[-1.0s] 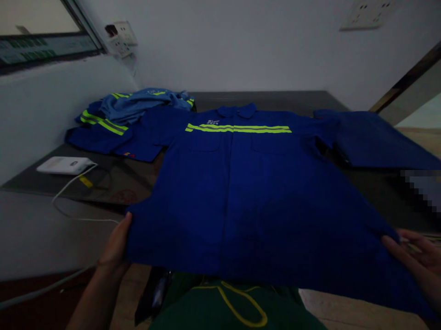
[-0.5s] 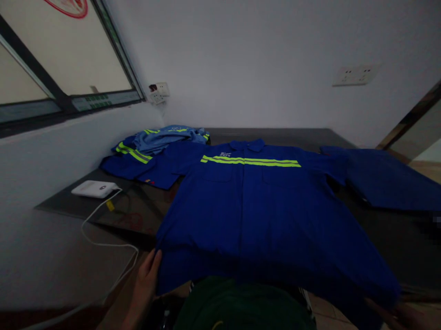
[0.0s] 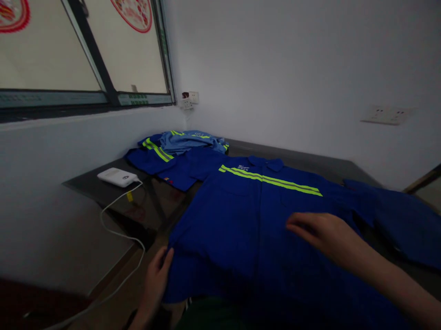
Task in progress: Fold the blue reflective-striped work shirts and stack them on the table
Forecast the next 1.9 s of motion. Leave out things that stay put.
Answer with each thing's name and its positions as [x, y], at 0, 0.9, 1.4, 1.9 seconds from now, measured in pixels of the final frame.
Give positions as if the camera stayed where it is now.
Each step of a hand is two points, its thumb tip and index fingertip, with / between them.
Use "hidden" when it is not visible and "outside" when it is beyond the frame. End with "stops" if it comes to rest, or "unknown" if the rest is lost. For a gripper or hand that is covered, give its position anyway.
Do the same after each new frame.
blue work shirt with reflective stripes: [265, 234] [247, 237] [251, 229] [279, 232]
left hand: [175, 248]/[175, 246] [176, 268]/[178, 263] [173, 270]/[169, 264] [241, 319]/[255, 305]
right hand: [293, 229]/[289, 231] [206, 168]/[206, 167] [221, 160]/[218, 158] unknown

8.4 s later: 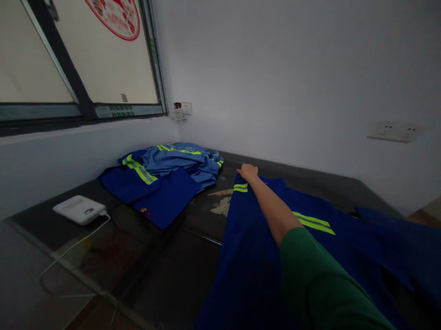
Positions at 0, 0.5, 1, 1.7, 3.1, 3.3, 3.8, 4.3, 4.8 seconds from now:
blue work shirt with reflective stripes: [270, 257] [275, 275] [285, 270] [282, 245] [286, 271] [285, 267] [292, 278] [308, 320] outside
right hand: [237, 172]/[242, 169] [240, 174]/[244, 174] [253, 175]/[255, 173] [283, 228]/[268, 219] [270, 229]/[263, 226] [270, 231]/[264, 228] [264, 228]/[267, 236] [263, 264]/[264, 268] [249, 298]/[254, 302]

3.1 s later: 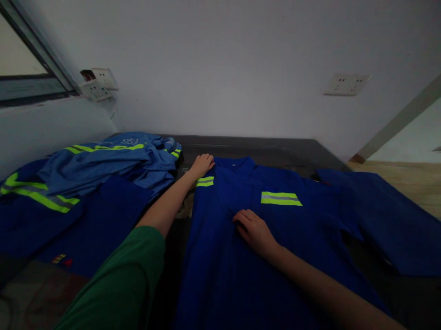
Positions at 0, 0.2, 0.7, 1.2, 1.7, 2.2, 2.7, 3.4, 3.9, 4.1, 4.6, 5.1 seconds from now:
blue work shirt with reflective stripes: [262, 260] [261, 259] [268, 279] outside outside [287, 329] [283, 317] [287, 328] outside [291, 329] outside [290, 318]
left hand: [214, 164]/[213, 162] [210, 161]/[212, 156] [224, 228]/[218, 220] [221, 260]/[224, 257] [200, 273]/[198, 264] [190, 265]/[187, 239] [200, 283]/[195, 240] [212, 254]/[215, 243] [229, 229]/[227, 215] [225, 219]/[226, 209] [230, 225]/[232, 215] [234, 237]/[235, 213]
right hand: [240, 224]/[232, 223] [241, 226]/[234, 226] [234, 226]/[238, 233] [233, 284]/[235, 287] outside [205, 277]/[200, 274] [202, 281]/[197, 266] [230, 304]/[228, 256] outside outside outside outside

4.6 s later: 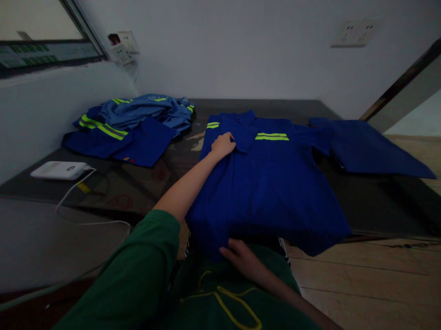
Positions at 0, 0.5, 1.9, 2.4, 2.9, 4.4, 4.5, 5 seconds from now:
blue work shirt with reflective stripes: [263, 180] [264, 181] [261, 185] [260, 183] [261, 147] [252, 167] [251, 169] [253, 173]
left hand: [232, 144]/[234, 141] [234, 150]/[235, 137] [205, 233]/[205, 237] [211, 227]/[209, 226] [200, 122]/[203, 135] [224, 116]/[227, 115] [225, 125]/[228, 122] [230, 132]/[231, 127]
right hand: [217, 250]/[218, 257] [225, 240]/[227, 249] [228, 250]/[224, 253] [233, 239]/[230, 237] [278, 213]/[270, 227] [236, 145]/[232, 144] [234, 145]/[233, 147] [233, 141]/[229, 144]

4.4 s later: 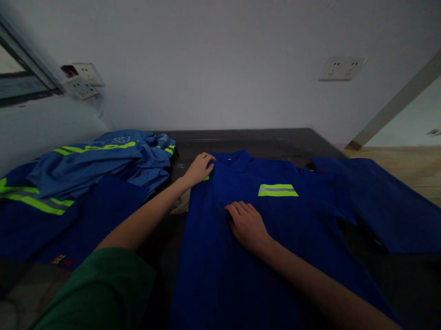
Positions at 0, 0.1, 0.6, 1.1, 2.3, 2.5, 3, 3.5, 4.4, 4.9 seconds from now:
blue work shirt with reflective stripes: [258, 255] [258, 256] [260, 257] [260, 254] [262, 259] [261, 257] [261, 260] [261, 264] stops
left hand: [212, 165]/[215, 162] [214, 176]/[217, 170] [221, 183]/[222, 173] [217, 183]/[222, 180] [226, 222]/[228, 215] [227, 218]/[226, 217] [227, 217]/[228, 215] [230, 216]/[236, 205] [226, 186]/[225, 175] [226, 170]/[223, 161]
right hand: [232, 217]/[226, 211] [229, 215]/[227, 215] [227, 211]/[222, 211] [229, 210]/[225, 210] [240, 226]/[235, 221] [241, 221]/[234, 221] [244, 228]/[235, 225] [249, 234]/[238, 227] [234, 256]/[226, 233] [233, 247]/[225, 234]

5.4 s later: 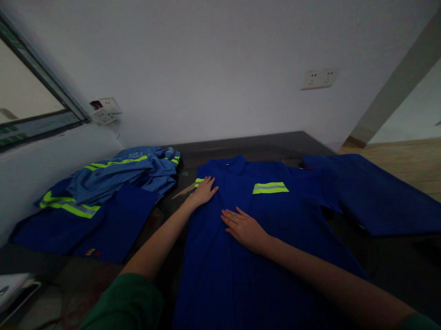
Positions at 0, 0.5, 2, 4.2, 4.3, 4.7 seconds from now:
blue work shirt with reflective stripes: [255, 252] [254, 248] [255, 259] [251, 255] [260, 263] [230, 265]
right hand: [226, 230]/[219, 219] [219, 207]/[218, 204] [229, 236]/[225, 216] unknown

